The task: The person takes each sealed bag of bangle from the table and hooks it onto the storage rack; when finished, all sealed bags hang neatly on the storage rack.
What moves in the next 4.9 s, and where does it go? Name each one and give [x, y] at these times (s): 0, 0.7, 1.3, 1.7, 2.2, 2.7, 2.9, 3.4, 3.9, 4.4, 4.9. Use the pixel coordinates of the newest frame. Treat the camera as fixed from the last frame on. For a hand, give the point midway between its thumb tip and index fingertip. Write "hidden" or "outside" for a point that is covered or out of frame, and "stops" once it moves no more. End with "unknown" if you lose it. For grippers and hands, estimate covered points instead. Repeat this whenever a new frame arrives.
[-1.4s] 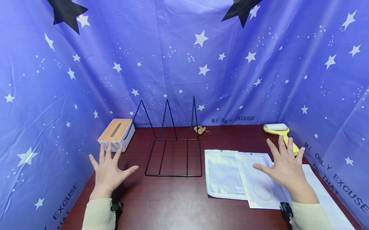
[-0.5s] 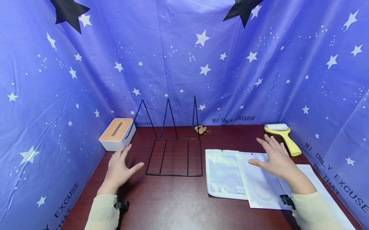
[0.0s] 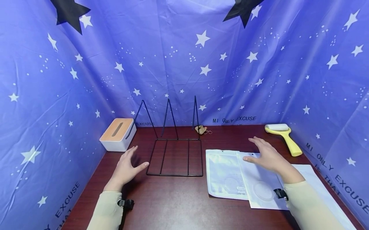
white sealed bag with pale bangle and small label: [226, 173] [226, 173] [226, 173] [226, 173] [226, 173] [225, 173] [225, 173] [224, 173] [222, 172] [219, 164] [218, 162]
left hand: [144, 155] [148, 159] [149, 164] [151, 167] stops
right hand: [249, 149] [244, 148] [240, 150] [238, 151] [235, 152] [234, 153] [234, 154] [231, 154] [230, 151] [227, 140] [228, 139]

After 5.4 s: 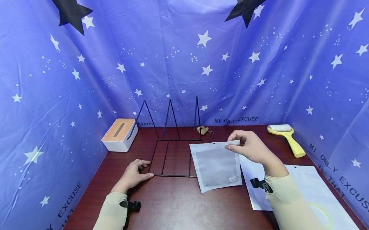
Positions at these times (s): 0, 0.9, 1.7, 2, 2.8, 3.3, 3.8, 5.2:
white sealed bag with pale bangle and small label: [217, 166] [214, 162] [204, 159] [198, 162] [185, 160] [179, 162] [177, 161] [159, 158]
left hand: [154, 170] [154, 170] [154, 167] [157, 168] [166, 173] [167, 173] [165, 171] [149, 167]
right hand: [231, 146] [231, 147] [221, 145] [216, 146] [201, 145] [196, 148] [193, 150] [179, 152]

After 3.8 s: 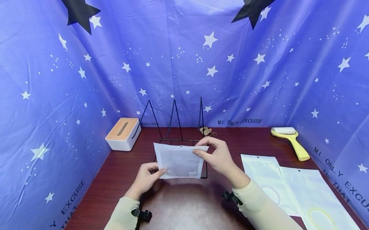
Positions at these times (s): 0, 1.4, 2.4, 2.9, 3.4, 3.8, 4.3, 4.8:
white sealed bag with pale bangle and small label: [180, 162] [162, 158] [152, 156] [148, 156] [141, 155] [138, 154] [141, 149] [144, 145]
left hand: [168, 171] [152, 166] [140, 163] [135, 162] [127, 162] [125, 162] [129, 158] [129, 153]
right hand: [197, 150] [183, 152] [172, 151] [168, 151] [160, 150] [156, 149] [157, 142] [158, 138]

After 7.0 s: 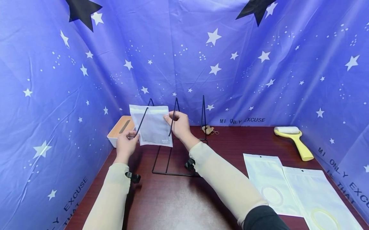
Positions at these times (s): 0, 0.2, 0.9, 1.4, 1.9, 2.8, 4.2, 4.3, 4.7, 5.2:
left hand: [139, 134] [139, 134] [139, 134] [136, 136] [138, 143] [150, 157] [156, 166] stops
right hand: [167, 116] [167, 116] [168, 117] [172, 122] [181, 132] [213, 144] [260, 135] [262, 136] [265, 140] [269, 147]

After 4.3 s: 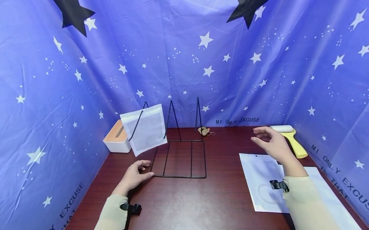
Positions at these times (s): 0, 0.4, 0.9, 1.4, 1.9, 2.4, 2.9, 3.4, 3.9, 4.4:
right hand: [256, 135] [259, 139] [263, 146] [266, 151] [266, 153] [271, 157] [271, 159] [270, 159] stops

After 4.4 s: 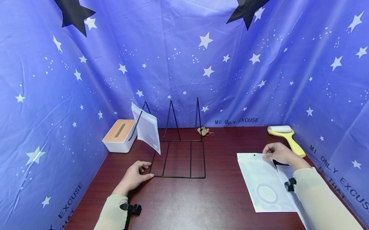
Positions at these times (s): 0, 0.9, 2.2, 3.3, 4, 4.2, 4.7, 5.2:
white sealed bag with pink bangle: [263, 181] [249, 175] [237, 165] [219, 163] [207, 160] [204, 159] [196, 157] [190, 158]
right hand: [267, 157] [257, 149] [253, 146] [234, 146] [221, 141] [219, 140] [212, 139] [206, 140]

